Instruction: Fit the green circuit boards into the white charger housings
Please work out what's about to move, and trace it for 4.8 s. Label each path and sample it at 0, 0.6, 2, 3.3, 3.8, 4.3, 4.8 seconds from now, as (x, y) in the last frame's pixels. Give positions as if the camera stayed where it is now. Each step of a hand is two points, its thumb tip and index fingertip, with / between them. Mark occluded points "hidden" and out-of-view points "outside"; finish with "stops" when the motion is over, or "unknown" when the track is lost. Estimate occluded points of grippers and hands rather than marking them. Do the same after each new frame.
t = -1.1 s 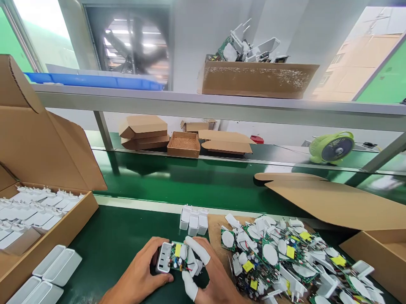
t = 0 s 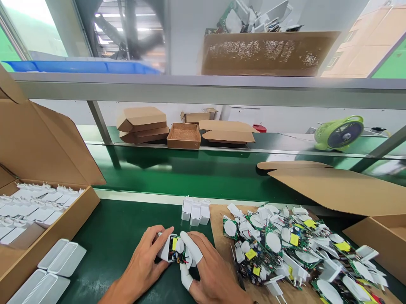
white charger housing: (167, 248) (175, 248) (178, 246) (177, 249) (178, 245) (178, 246) (178, 210)
left hand: (164, 252)/(173, 230) (171, 255)/(174, 227) (150, 222)/(153, 216) (176, 258)/(166, 226) (175, 256)/(181, 239) (178, 253)/(179, 244) (182, 223)/(181, 182)
right hand: (194, 272)/(179, 236) (182, 266)/(178, 237) (192, 262)/(174, 245) (184, 242)/(174, 241) (184, 259)/(182, 241) (187, 262)/(181, 237) (208, 235)/(209, 203)

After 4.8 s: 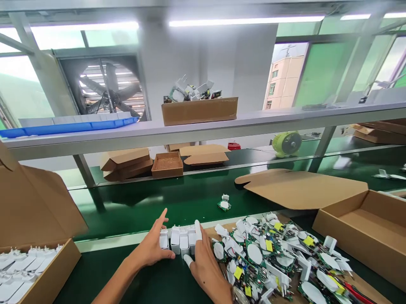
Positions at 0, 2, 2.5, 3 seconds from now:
white charger housing: hidden (92, 284) (121, 277) (145, 271)
green circuit board with white plug: (224, 204) (224, 204) (190, 207) (174, 220)
left hand: (171, 255)/(165, 210) (96, 290)/(94, 300) unknown
right hand: (198, 261)/(192, 225) (218, 223)/(204, 204) (190, 212)/(186, 208) (173, 226)/(170, 225)

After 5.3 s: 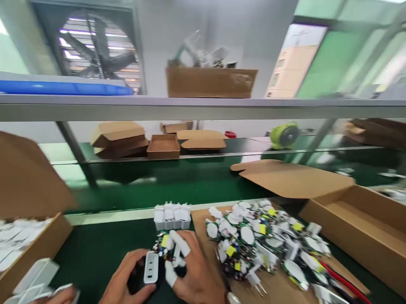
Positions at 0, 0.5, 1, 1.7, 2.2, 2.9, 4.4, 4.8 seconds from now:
white charger housing: hidden (142, 254) (142, 259) (142, 261) (144, 262) (156, 256) (165, 255) (164, 257)
green circuit board with white plug: (166, 245) (155, 248) (153, 255) (153, 256) (153, 259) (161, 255) hidden hidden
right hand: (173, 266)/(166, 235) (170, 264)/(158, 236) (172, 275)/(153, 244) (173, 277)/(152, 243) (173, 279)/(151, 253) (174, 265)/(156, 255) (179, 267)/(162, 253) (181, 273)/(163, 261)

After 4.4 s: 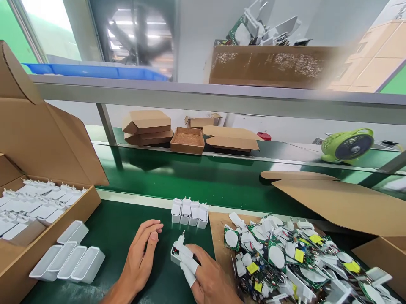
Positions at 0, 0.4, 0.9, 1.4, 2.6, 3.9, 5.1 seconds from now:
white charger housing: (180, 255) (179, 256) (180, 257) (180, 255) (183, 259) (177, 254) (186, 249)
left hand: (153, 235)/(163, 229) (161, 248)/(171, 233) (172, 266)/(181, 245) (178, 267)/(181, 245) (177, 270)/(172, 238) (184, 290)/(170, 233) (172, 264)/(175, 235)
right hand: (193, 273)/(177, 252) (195, 280)/(178, 260) (196, 283)/(179, 258) (194, 277)/(181, 253) (189, 252)/(179, 249) (187, 264)/(180, 250) (202, 275)/(187, 262)

